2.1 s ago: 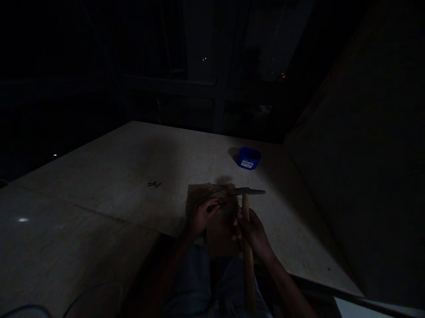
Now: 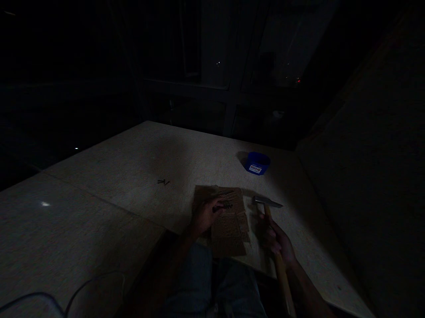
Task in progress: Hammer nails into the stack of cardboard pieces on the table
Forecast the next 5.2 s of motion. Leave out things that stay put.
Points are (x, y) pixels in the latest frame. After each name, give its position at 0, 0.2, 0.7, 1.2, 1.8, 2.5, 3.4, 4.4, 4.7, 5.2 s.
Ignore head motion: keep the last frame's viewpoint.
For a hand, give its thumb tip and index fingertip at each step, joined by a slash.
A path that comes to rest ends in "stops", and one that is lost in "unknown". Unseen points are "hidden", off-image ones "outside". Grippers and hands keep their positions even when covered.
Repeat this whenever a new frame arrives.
wooden-handled hammer: (274, 238) (276, 241) (274, 235) (274, 239) (275, 242) (275, 243) (263, 240) (249, 234) (257, 233) (281, 246)
small dark nail: hidden hidden (168, 183) (189, 192) (222, 204) stops
left hand: (224, 210)/(224, 199) (200, 195)/(200, 183) (166, 185)/(169, 185) unknown
right hand: (269, 221)/(262, 217) (271, 221)/(264, 217) (269, 221)/(262, 217) (268, 220)/(262, 217) (268, 219)/(262, 217) (268, 219)/(262, 217) (250, 224)/(247, 231) (234, 217)/(229, 215) (244, 214)/(241, 219) (274, 228)/(266, 225)

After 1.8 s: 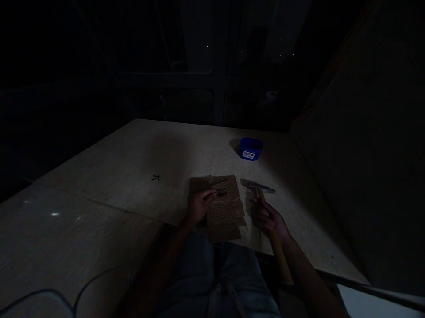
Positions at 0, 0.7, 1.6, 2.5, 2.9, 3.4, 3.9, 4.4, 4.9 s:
wooden-handled hammer: (270, 223) (270, 223) (254, 222) (242, 218) (249, 216) (276, 225) stops
small dark nail: hidden hidden hidden hidden hidden hidden hidden (154, 179) (171, 183)
left hand: (215, 194)/(217, 192) (217, 197)/(219, 194) (216, 199)/(216, 191) (216, 199)/(217, 193) (215, 198)/(217, 193) (212, 197)/(212, 188) (159, 184)/(158, 177) (154, 182)/(156, 182) (166, 176)/(170, 180)
right hand: (262, 202)/(256, 201) (262, 202)/(256, 201) (240, 209)/(239, 215) (226, 204)/(223, 202) (236, 200)/(234, 205) (268, 209)/(261, 208) (270, 213)/(265, 211) stops

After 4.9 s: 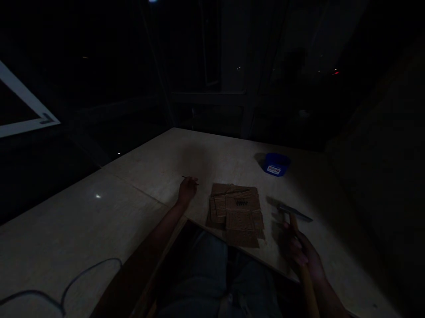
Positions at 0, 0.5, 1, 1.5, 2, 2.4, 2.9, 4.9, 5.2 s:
wooden-handled hammer: (299, 248) (300, 256) (300, 256) (301, 255) (300, 254) (300, 254) (293, 250) (303, 260) (307, 250)
small dark nail: (197, 183) (227, 193) (235, 198) (237, 200) (238, 200) (235, 201) stops
left hand: (195, 176)/(197, 181) (229, 194)/(225, 194) (233, 198)/(236, 199) (234, 202)/(238, 202) (235, 202)/(239, 201) (234, 203)/(236, 197) (234, 205)/(236, 199) (198, 191)/(200, 183) (179, 189)/(178, 186)
right hand: (292, 230)/(286, 226) (293, 229)/(287, 225) (293, 230)/(287, 226) (293, 229)/(287, 226) (293, 229)/(287, 225) (293, 229)/(286, 225) (284, 224)/(279, 221) (295, 240)/(287, 239) (303, 242)/(302, 246)

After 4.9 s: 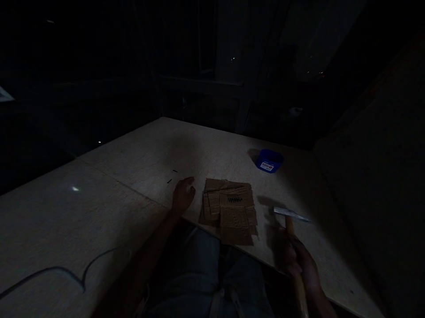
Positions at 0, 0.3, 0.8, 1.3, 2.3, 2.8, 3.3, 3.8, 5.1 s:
wooden-handled hammer: (294, 255) (297, 245) (298, 250) (299, 256) (299, 255) (298, 255) (290, 253) (255, 226) (283, 240)
small dark nail: (170, 180) (167, 183) (181, 183) (218, 193) (228, 198) stops
left hand: (192, 188)/(194, 179) (170, 185)/(168, 181) (179, 186)/(182, 184) (215, 192)/(215, 191) (227, 199)/(229, 195) (227, 201)/(230, 194) (228, 202)/(231, 193) (228, 203)/(230, 195) (225, 202)/(226, 191)
right hand: (288, 236)/(280, 235) (295, 238)/(293, 241) (294, 237)/(290, 237) (294, 237)/(288, 233) (293, 236)/(290, 236) (292, 236)/(288, 237) (283, 230)/(276, 231) (241, 210)/(236, 208) (276, 217)/(270, 215)

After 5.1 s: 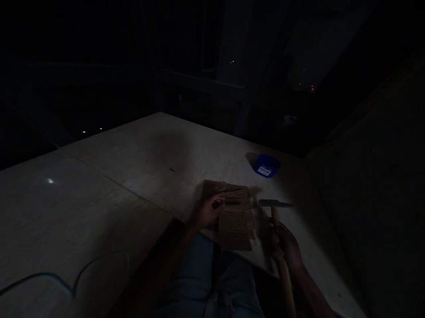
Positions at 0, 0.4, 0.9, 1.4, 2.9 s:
wooden-handled hammer: (280, 246) (296, 253) (294, 252) (295, 255) (296, 258)
small dark nail: (172, 170) (172, 170) (168, 169) (189, 177) (225, 201)
left hand: (223, 205)/(225, 194) (173, 179)/(174, 171) (170, 172)/(170, 172) (189, 176)/(189, 179) (223, 201)/(226, 201)
right hand: (274, 222)/(267, 220) (292, 236)/(289, 234) (290, 236)/(285, 233) (291, 235)/(285, 231) (291, 235)/(284, 229)

